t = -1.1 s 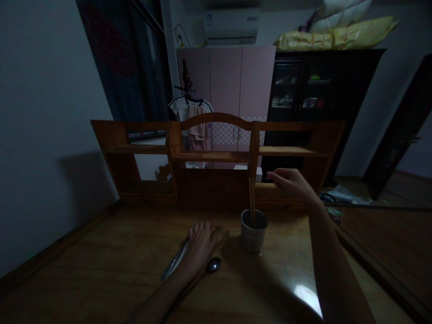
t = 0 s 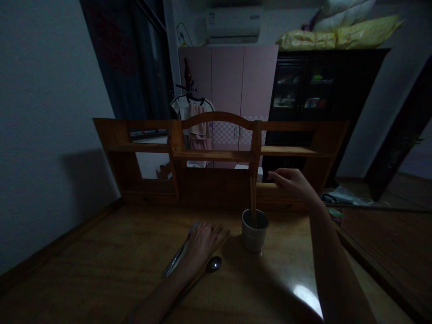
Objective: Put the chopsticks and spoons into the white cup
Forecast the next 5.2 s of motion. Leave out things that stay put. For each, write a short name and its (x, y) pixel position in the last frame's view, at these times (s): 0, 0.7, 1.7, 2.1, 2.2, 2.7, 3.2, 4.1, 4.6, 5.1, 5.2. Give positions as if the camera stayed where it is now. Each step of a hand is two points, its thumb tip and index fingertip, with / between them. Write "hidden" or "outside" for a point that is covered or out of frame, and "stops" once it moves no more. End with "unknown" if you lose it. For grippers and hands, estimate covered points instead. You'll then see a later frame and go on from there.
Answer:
pair of wooden chopsticks: (213, 236) (211, 226) (244, 230) (236, 220) (235, 222) (233, 228) (231, 227) (230, 225) stops
left hand: (215, 233)/(216, 234) (215, 224)/(214, 222) (246, 215)/(250, 207) (237, 226)/(243, 227) (238, 230)/(243, 231) (238, 235)/(244, 235) (236, 233)/(242, 234) (234, 231)/(240, 238) (234, 231)/(242, 234) (236, 233)/(239, 245) (237, 235)/(239, 245)
right hand: (272, 173)/(271, 182) (272, 172)/(270, 180) (240, 205)/(236, 200) (241, 202)/(240, 198) (239, 204)/(238, 199) (234, 216)/(233, 213) (233, 215)/(233, 214) (232, 214)/(233, 213) (232, 206)/(239, 210) stops

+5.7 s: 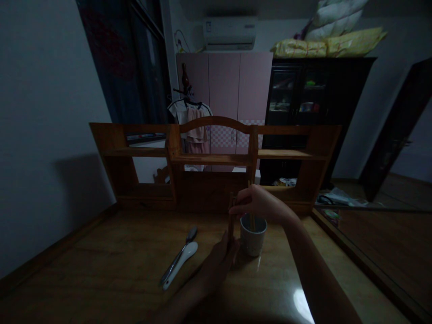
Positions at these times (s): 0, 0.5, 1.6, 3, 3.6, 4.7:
pair of wooden chopsticks: (231, 227) (231, 227) (231, 227) (230, 227) (228, 228) (271, 196)
right hand: (231, 212)/(237, 215) (232, 212)/(240, 216) (231, 212)/(238, 215) (230, 213)/(238, 216) (225, 217)/(227, 216) (291, 173)/(285, 172)

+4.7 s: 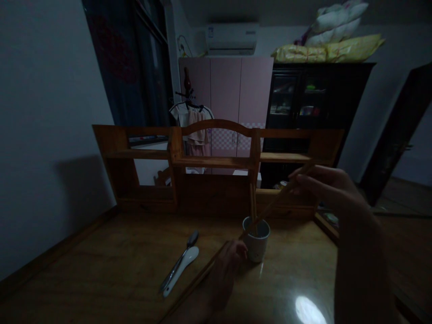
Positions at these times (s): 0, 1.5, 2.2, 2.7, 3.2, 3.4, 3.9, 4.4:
pair of wooden chopsticks: (275, 201) (265, 210) (263, 211) stops
left hand: (237, 251)/(247, 256) (245, 252)/(253, 257) (246, 252)/(254, 256) (247, 253)/(253, 255) (249, 254)/(255, 257) stops
right hand: (296, 178)/(290, 177) (267, 192)/(271, 199) (265, 198)/(267, 203) (265, 202)/(264, 205) (261, 206)/(259, 206) (258, 209)/(256, 208) (256, 214)/(258, 214) (257, 214)/(257, 214)

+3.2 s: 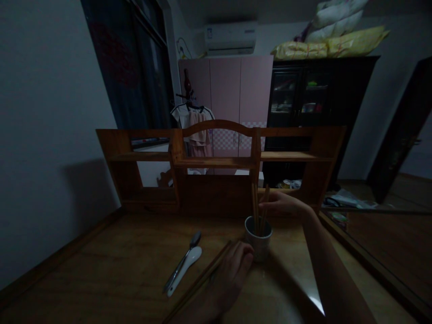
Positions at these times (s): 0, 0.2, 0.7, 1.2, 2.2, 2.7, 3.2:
right hand: (262, 206)/(260, 206) (259, 208)/(258, 207) (258, 214)/(259, 213) stops

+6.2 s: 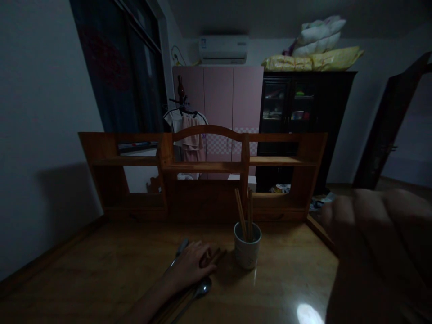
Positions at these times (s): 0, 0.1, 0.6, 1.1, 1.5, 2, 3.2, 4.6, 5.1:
pair of wooden chopsticks: (191, 288) (191, 288) (190, 289) (189, 287) (187, 288) (188, 283) (191, 231) (208, 234) (208, 235)
left hand: (214, 265)/(209, 259) (213, 265)/(210, 258) (213, 262)/(206, 262) (210, 259)/(207, 262) (207, 263)/(206, 263) (206, 253)/(205, 255) (194, 238)/(201, 241) (214, 250)/(217, 247) (215, 252)/(217, 248)
right hand: outside/(399, 273) (422, 213)/(388, 256) (303, 181)/(314, 215) (284, 185)/(297, 214) (280, 189)/(291, 216) (277, 191)/(283, 219) (187, 227)/(189, 230) (208, 209)/(207, 212) (207, 212)/(209, 215)

